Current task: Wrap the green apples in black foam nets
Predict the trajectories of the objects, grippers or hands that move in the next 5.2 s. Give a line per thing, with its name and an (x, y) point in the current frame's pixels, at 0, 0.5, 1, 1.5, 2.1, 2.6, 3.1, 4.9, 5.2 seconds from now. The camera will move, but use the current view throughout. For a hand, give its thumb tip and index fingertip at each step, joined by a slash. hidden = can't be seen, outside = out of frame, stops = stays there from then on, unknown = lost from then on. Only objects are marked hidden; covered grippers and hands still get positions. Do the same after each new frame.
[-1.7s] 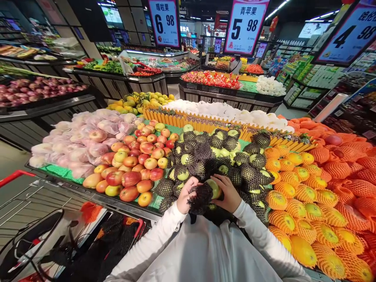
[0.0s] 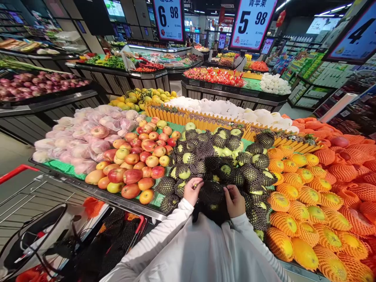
green apple: (213, 197) (213, 194) (211, 196) (211, 195) (213, 193) (222, 194) (217, 185) (228, 192) (228, 192)
black foam net: (211, 195) (212, 192) (209, 194) (209, 193) (211, 193) (219, 195) (215, 186) (230, 192) (230, 192)
left hand: (204, 182)/(202, 180) (198, 188)/(204, 180) (197, 191)/(205, 180) (198, 188)/(206, 181) (203, 184)/(207, 181) (210, 182)/(212, 171) (213, 192)/(215, 178) (219, 192)/(222, 179) (219, 191)/(222, 179)
right hand: (224, 189)/(225, 190) (227, 187)/(227, 183) (207, 198)/(207, 194) (217, 196)/(215, 198) (219, 202)/(213, 184) (225, 206)/(233, 185) (235, 199)/(238, 183) (263, 149)/(267, 149) (259, 153)/(269, 147)

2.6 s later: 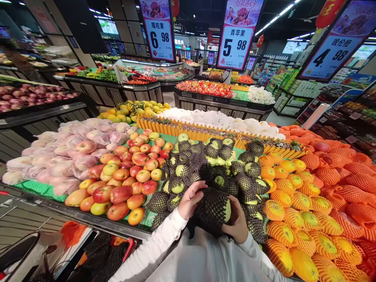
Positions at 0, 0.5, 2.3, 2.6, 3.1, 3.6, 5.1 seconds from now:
green apple: (216, 208) (211, 199) (223, 203) (223, 203) (223, 203) (223, 203) hidden
black foam net: (213, 208) (209, 199) (225, 204) (225, 204) (225, 204) (225, 204) hidden
left hand: (204, 196)/(205, 183) (206, 206)/(209, 190) (214, 205)/(216, 191) (214, 204)/(216, 190) (215, 205)/(217, 189) (213, 204)/(217, 190) (206, 207)/(208, 192)
right hand: (220, 221)/(227, 197) (229, 212)/(231, 196) (254, 157)/(257, 156) (250, 160)/(259, 154) (256, 156)/(261, 151) unknown

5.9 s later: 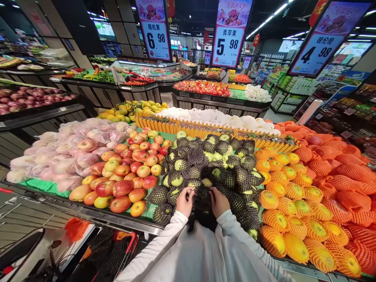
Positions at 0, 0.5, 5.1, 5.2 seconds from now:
left hand: (193, 190)/(193, 189) (195, 188)/(201, 186) (185, 179)/(188, 179) (190, 177)/(193, 174)
right hand: (211, 192)/(208, 192) (219, 189)/(215, 188) (247, 160)/(248, 155) unknown

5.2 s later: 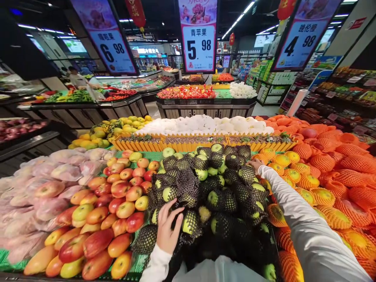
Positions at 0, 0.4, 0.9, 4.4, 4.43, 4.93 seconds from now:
green apple: hidden (258, 162) (243, 204) (268, 173) (268, 168) (247, 160)
black foam net: hidden (177, 192) (149, 213) (270, 173) (269, 168) (247, 160)
left hand: (180, 215)/(184, 209) (175, 203)/(175, 195) (141, 228)/(144, 216) (198, 238)/(203, 230) (197, 236)/(202, 229) (184, 218)/(190, 215)

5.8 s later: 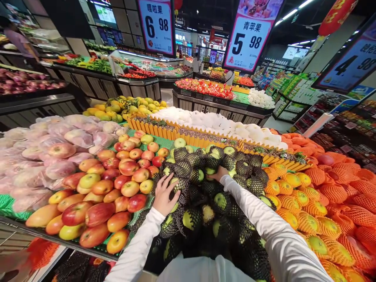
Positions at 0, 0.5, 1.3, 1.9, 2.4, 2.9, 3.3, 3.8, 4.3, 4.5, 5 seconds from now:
green apple: (211, 172) (236, 189) (208, 227) (207, 220) (207, 220) (207, 220) (209, 224) (193, 223) (194, 229) (187, 217) (190, 196)
black foam net: (180, 186) (179, 190) (181, 214) (200, 241) (204, 242) (206, 235) (206, 235) (191, 233) (193, 225) (187, 216) (192, 197)
left hand: (178, 191)/(180, 184) (181, 186)/(182, 183) (178, 207)/(178, 203) (196, 230)/(193, 228) (193, 223)/(198, 219) (198, 216)/(193, 217) (198, 213)/(196, 212) (178, 210)/(198, 216) (179, 209)/(194, 208) (176, 202)/(192, 208) (192, 200)/(191, 189)
right hand: (208, 178)/(215, 170) (235, 188)/(249, 192) (206, 231)/(216, 222) (210, 229)/(204, 224) (215, 231)/(217, 233) unknown

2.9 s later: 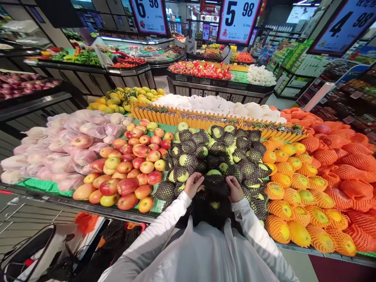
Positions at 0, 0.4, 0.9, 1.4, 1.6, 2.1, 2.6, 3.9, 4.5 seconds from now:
green apple: (214, 178) (216, 180) (203, 180) (204, 183) (198, 177) (199, 165) (209, 161) hidden hidden
black foam net: (214, 190) (214, 187) (202, 186) (204, 181) (198, 176) (200, 165) (210, 161) hidden hidden
green apple: hidden hidden hidden hidden hidden hidden hidden (197, 234) (260, 188)
black foam net: hidden hidden hidden hidden hidden hidden hidden (198, 219) (250, 185)
left hand: (206, 177)/(202, 180) (206, 174)/(205, 175) (190, 172)/(206, 177) (191, 171)/(203, 171) (188, 167)/(201, 171) (200, 167)/(199, 160) (215, 161)/(209, 164) (190, 227)/(203, 209) (238, 217)/(236, 192)

